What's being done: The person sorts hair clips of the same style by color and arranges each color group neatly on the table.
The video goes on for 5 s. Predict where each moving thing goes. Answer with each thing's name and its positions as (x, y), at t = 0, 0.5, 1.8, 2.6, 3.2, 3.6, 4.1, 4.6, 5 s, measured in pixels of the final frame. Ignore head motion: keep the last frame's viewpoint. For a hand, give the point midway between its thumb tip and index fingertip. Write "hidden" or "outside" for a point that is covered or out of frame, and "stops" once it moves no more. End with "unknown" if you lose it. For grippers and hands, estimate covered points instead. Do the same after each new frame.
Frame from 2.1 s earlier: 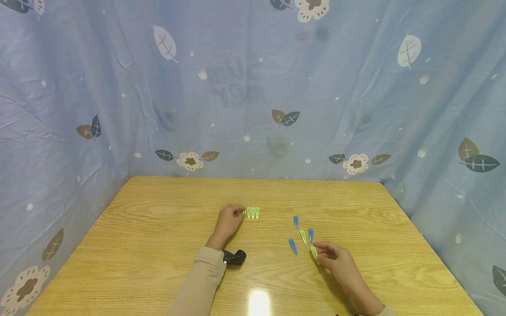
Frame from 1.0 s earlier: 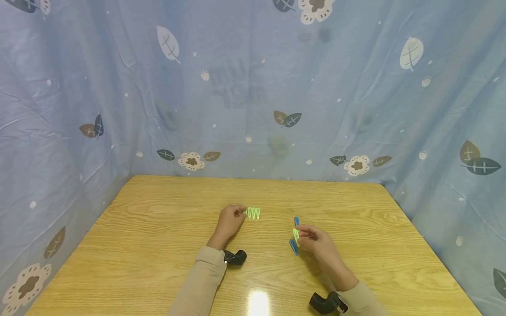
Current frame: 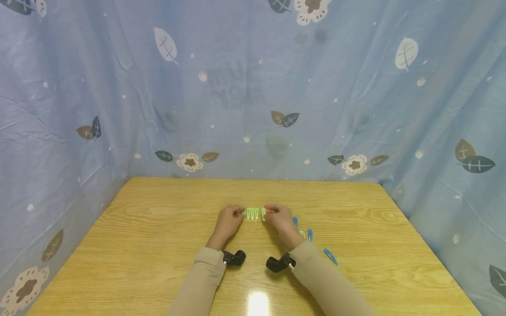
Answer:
right hand: (266, 214) (263, 212) (268, 211) (295, 219) (306, 233) (306, 235) (305, 237) (304, 237) (302, 233)

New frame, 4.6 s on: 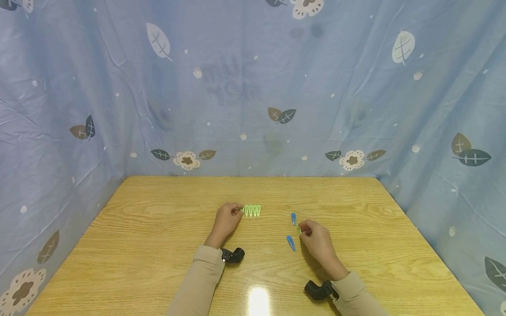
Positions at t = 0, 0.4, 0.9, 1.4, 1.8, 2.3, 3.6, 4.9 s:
light green snap hair clip: (300, 231) (297, 229) (293, 226) (281, 218) (271, 213) (263, 210) stops
left hand: (245, 211) (244, 211) (245, 211) (244, 211) (245, 211) (245, 211) (245, 211) (289, 231)
right hand: (302, 233) (300, 230) (295, 225) (282, 218) (273, 213) (266, 210) (267, 209) (323, 232)

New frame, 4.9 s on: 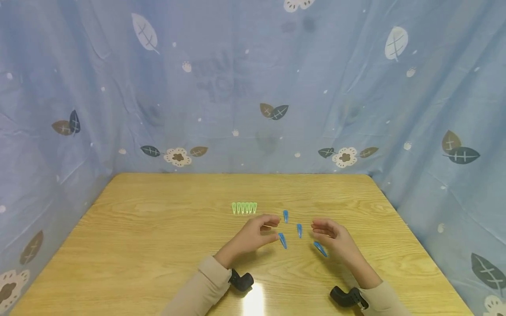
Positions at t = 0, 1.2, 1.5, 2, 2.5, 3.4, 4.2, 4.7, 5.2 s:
blue snap hair clip: (283, 240) (282, 238) (281, 238) (281, 238) (281, 236) (245, 224) (233, 219) stops
left hand: (281, 229) (287, 238) (287, 239) (284, 240) (283, 239) (247, 224) (234, 218) (234, 219) (237, 222)
right hand: (315, 229) (320, 245) stops

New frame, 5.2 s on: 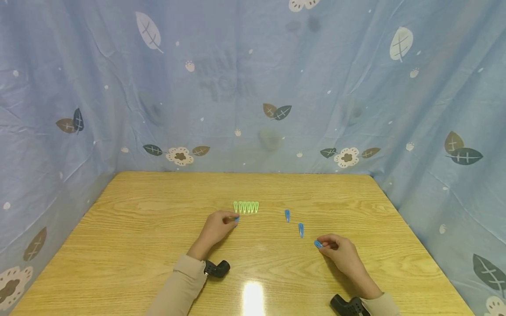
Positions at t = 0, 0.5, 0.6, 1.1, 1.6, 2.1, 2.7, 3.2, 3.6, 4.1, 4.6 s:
blue snap hair clip: (319, 245) (312, 240) (307, 239) (280, 229) (259, 224) (244, 221) stops
right hand: (321, 247) (314, 241) (309, 240) (281, 229) (260, 222) (245, 220) (243, 219) (242, 219) (248, 219) (272, 215) (294, 220)

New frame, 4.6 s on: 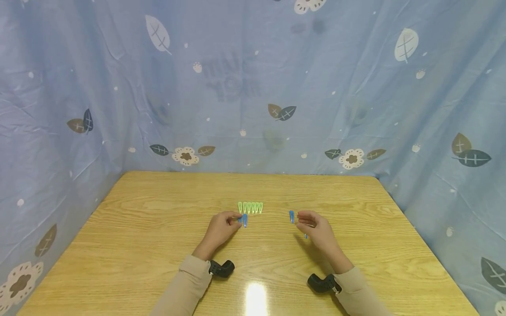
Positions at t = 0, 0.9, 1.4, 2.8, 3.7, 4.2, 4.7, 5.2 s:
blue snap hair clip: (305, 230) (305, 230) (305, 228) (302, 225) (265, 223) (253, 220) stops
right hand: (299, 221) (310, 229) (308, 229) (304, 226) (266, 223) (255, 220) stops

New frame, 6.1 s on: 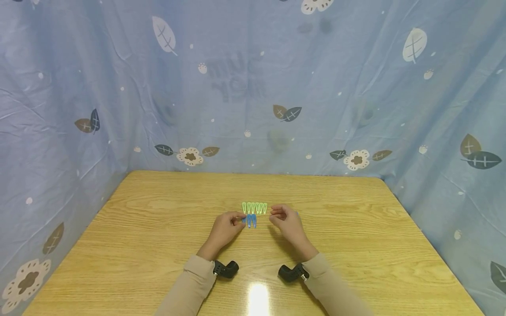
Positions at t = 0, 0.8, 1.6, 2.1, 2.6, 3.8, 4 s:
blue snap hair clip: (296, 216) (296, 216) (296, 215) (299, 214) (299, 212) (268, 219) (262, 219)
right hand: (272, 214) (302, 212) (298, 215) (301, 215) (302, 213) (270, 219) (265, 219)

